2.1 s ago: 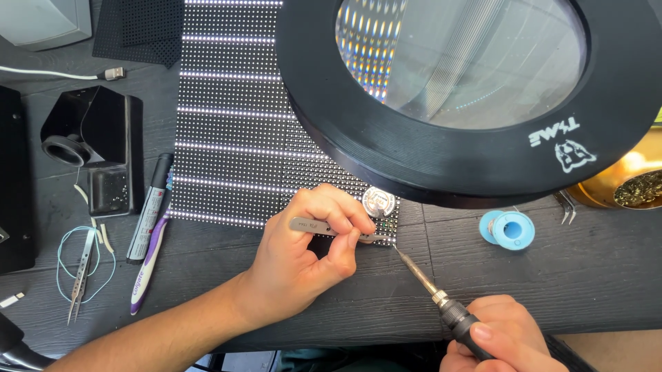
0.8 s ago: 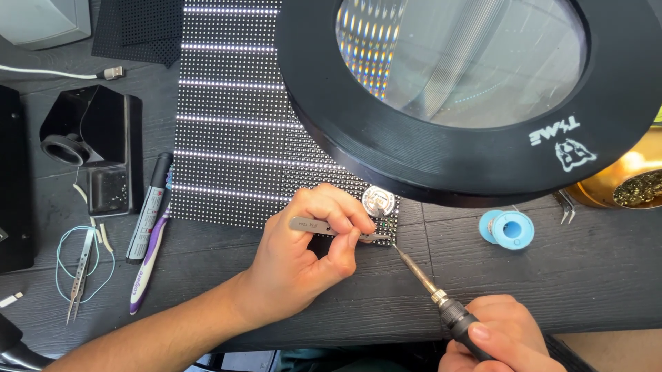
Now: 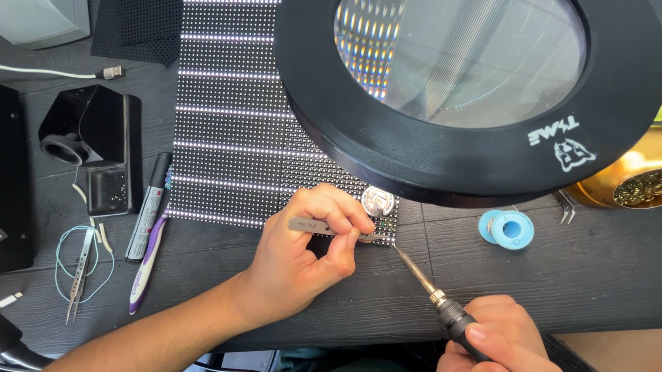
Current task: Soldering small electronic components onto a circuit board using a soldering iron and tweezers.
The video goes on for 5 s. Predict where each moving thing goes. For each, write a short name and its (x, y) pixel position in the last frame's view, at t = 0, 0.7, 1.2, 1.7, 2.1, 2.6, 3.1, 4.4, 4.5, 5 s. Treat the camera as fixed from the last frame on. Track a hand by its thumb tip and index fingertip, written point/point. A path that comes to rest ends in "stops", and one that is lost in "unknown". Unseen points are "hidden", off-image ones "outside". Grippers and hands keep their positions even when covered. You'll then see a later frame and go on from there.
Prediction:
soldering iron with black handle: (446, 308) (453, 309) (449, 309) (447, 308) (447, 307) (460, 310) outside outside outside outside
flat steel tweezers with holes: (335, 229) (335, 230) (334, 229) (335, 228) (335, 228) (338, 229) hidden (389, 302) stops
blue spool of solder wire: (506, 229) (506, 229) (506, 229) (506, 229) (506, 229) (506, 229) (506, 229) (491, 275) (427, 251) (366, 264)
left hand: (351, 232)/(343, 231) (350, 233)/(340, 233) (351, 231)/(340, 229) (350, 232)/(341, 231) (350, 232)/(341, 231) (352, 234)/(344, 232) (389, 336)/(414, 292) outside (494, 371)/(515, 334) (423, 352)/outside
right hand: (476, 328)/(485, 363) (474, 332)/(491, 366) (477, 330)/(489, 366) (488, 346)/(483, 320) (497, 357)/(480, 324) (481, 336)/(506, 365) outside outside outside outside

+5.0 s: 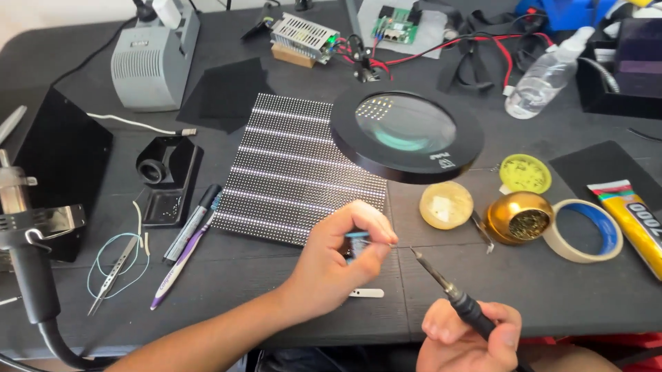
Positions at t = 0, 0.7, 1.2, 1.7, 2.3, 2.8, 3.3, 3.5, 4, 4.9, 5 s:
soldering iron with black handle: (463, 303) (451, 295) (451, 296) (452, 295) (451, 295) (449, 294) (449, 293) (449, 294) (453, 292) outside outside
blue spool of solder wire: (355, 245) (359, 253) (360, 254) (360, 252) (359, 251) (359, 251) (359, 251) (359, 251) (333, 224) (466, 261) (461, 263)
left hand: (384, 243)/(381, 245) (390, 242)/(385, 236) (388, 242)/(386, 238) (387, 241)/(385, 236) (387, 240)/(385, 236) (386, 240)/(384, 236) (385, 240)/(384, 236) (385, 240)/(384, 236) (357, 212)/(350, 209) (503, 307)/(501, 275) (497, 311)/(493, 279)
right hand: (510, 330)/(479, 313) (502, 327)/(475, 302) (505, 325)/(474, 302) (503, 326)/(473, 300) (502, 327)/(474, 302) (501, 325)/(472, 302) (501, 325)/(471, 302) (502, 325)/(471, 302) (496, 341)/(477, 309) outside outside

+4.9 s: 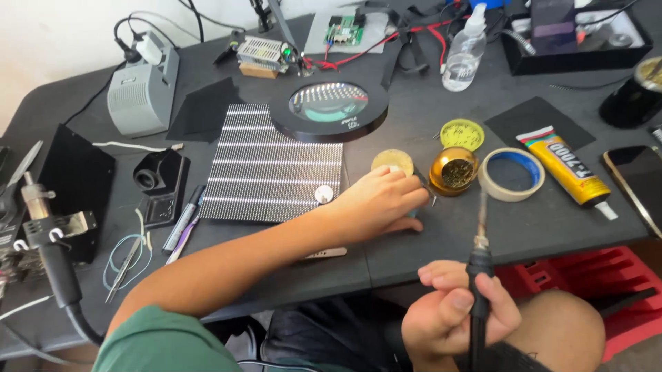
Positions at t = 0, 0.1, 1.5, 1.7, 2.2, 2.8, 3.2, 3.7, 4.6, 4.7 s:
soldering iron with black handle: (480, 260) (473, 252) (376, 269) (371, 264) (355, 237) (355, 239) (352, 237) (352, 238) (356, 250) (356, 250)
flat steel tweezers with holes: (320, 254) (320, 254) (306, 236) stops
left hand: (420, 231)/(413, 205) (411, 232)/(401, 206) (316, 193)/(318, 187) stops
right hand: (469, 294)/(486, 281) (472, 288)/(484, 274) (380, 273)/(398, 284) (373, 268)/(394, 284) (358, 256)/(363, 232) (356, 263)/(364, 235) (354, 260)/(359, 233) (353, 263)/(359, 236) (353, 273)/(361, 252) (353, 274)/(362, 253)

